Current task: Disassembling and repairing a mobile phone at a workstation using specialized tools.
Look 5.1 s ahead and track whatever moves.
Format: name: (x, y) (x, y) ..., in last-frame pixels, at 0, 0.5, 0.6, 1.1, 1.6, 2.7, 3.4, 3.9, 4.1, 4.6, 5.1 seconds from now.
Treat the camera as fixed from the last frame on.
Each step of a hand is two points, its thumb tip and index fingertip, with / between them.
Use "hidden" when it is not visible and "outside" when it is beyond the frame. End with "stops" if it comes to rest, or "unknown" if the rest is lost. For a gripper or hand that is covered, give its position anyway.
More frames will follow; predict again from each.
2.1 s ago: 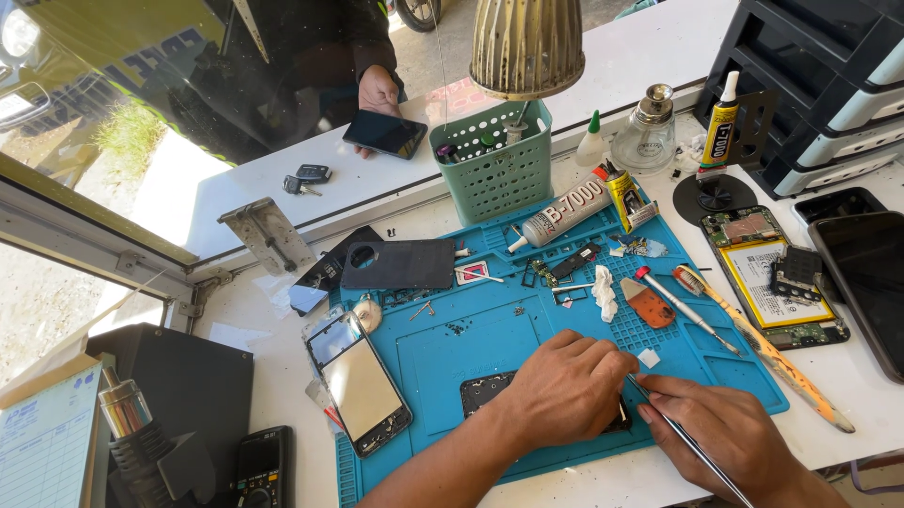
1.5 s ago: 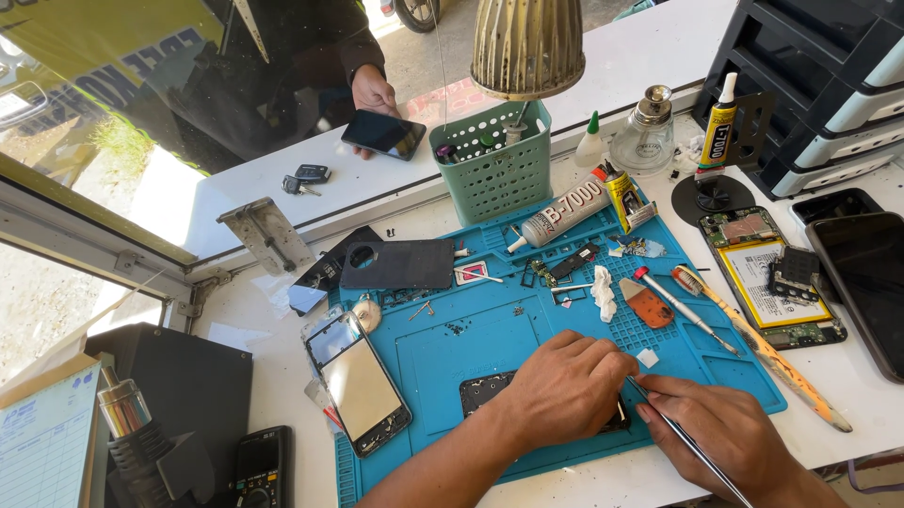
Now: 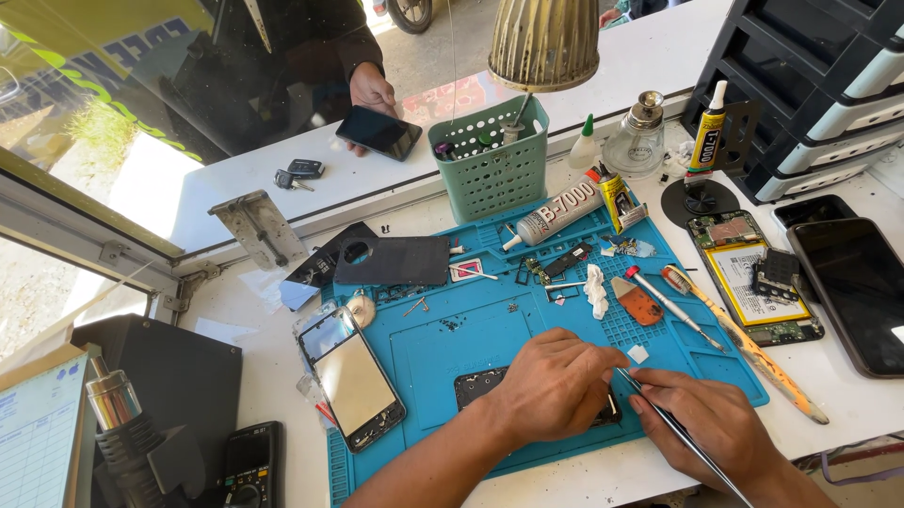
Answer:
metal tweezers: (684, 436) (683, 422) (680, 420) (693, 427) (699, 428) (669, 423) (669, 435) (667, 432) (662, 432) (649, 434) (658, 441)
left hand: (612, 373)/(626, 362) (671, 487)/(664, 470) (670, 507)/(646, 498) outside (631, 427)/(585, 343) (631, 427)/(579, 360) (626, 420)/(580, 359) (628, 422)/(581, 358) (627, 421)/(583, 353) (624, 421)/(582, 357) (629, 423)/(581, 365)
right hand: (634, 408)/(643, 398) (639, 404)/(649, 391) (640, 404)/(649, 391) (638, 392)/(650, 379) (636, 391)/(650, 387) (616, 385)/(625, 389) (616, 395)/(631, 398) (613, 389)/(627, 395) (612, 387)/(626, 393) (607, 378)/(631, 398) (610, 382)/(615, 382)

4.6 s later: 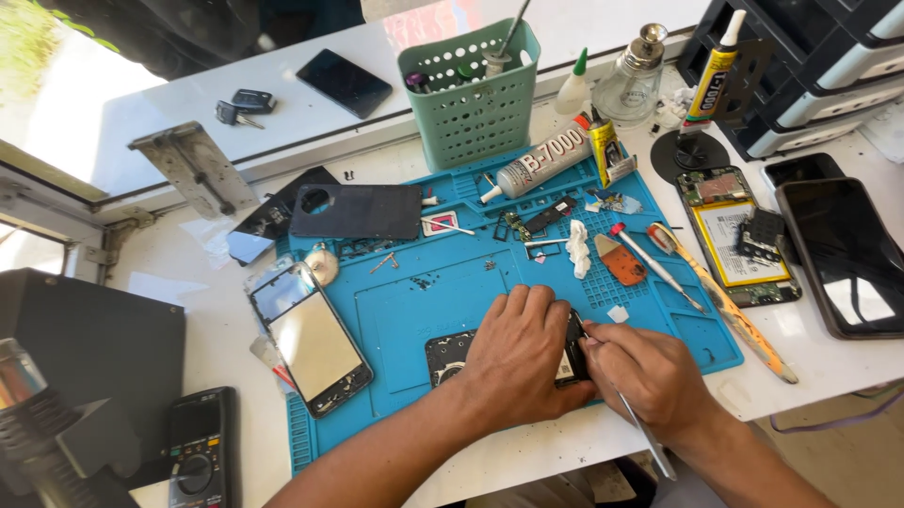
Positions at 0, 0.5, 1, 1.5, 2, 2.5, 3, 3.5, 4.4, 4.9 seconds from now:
metal tweezers: (627, 402) (634, 408) (637, 395) (638, 397) (648, 388) (686, 380) (696, 372) (654, 366) (657, 357) (681, 353)
left hand: (600, 388)/(561, 322) (605, 390)/(559, 331) (607, 391)/(562, 317) (577, 319)/(581, 307) (568, 310)/(573, 318) (561, 308)/(569, 310) (553, 294)/(562, 301) (563, 296)/(561, 308) (536, 413)/(528, 328) (519, 406)/(535, 324)
right hand: (587, 345)/(611, 366) (588, 348)/(594, 348) (589, 344)/(606, 353) (586, 346)/(603, 353) (594, 347)/(608, 351) (617, 335)/(628, 341) (628, 322)/(639, 336) (592, 333)/(602, 335) (592, 335)/(596, 330) (605, 334)/(611, 337)

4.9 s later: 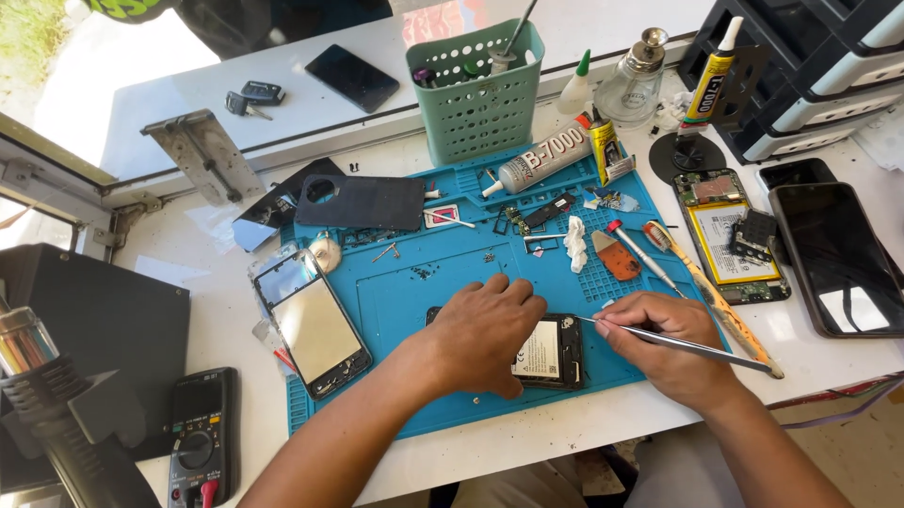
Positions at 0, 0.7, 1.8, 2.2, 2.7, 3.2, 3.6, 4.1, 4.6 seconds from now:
metal tweezers: (674, 343) (671, 326) (677, 336) (678, 336) (670, 337) (676, 336) (678, 337) (702, 331) (694, 328)
left hand: (516, 392)/(534, 314) (517, 398)/(534, 319) (517, 400)/(532, 323) (518, 401)/(529, 324) (518, 404)/(536, 328) (570, 336)/(571, 316) (565, 319)/(562, 322) (579, 316)/(560, 317) (555, 293)/(554, 307)
right hand: (601, 325)/(607, 327) (597, 323)/(598, 320) (603, 325)/(606, 329) (604, 326)/(609, 331) (595, 331)/(608, 339) (597, 329)/(605, 334) (599, 332)/(604, 330) (616, 320)/(621, 324) (619, 309)/(622, 309)

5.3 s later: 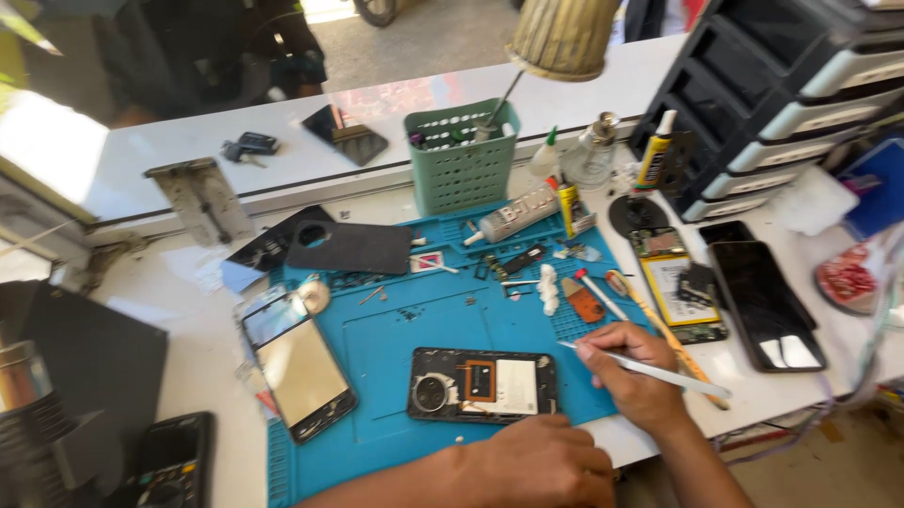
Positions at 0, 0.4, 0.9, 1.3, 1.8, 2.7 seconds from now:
left hand: outside/(598, 496) (588, 434)/(572, 392) (581, 427)/(561, 361) (580, 425)/(555, 366) stops

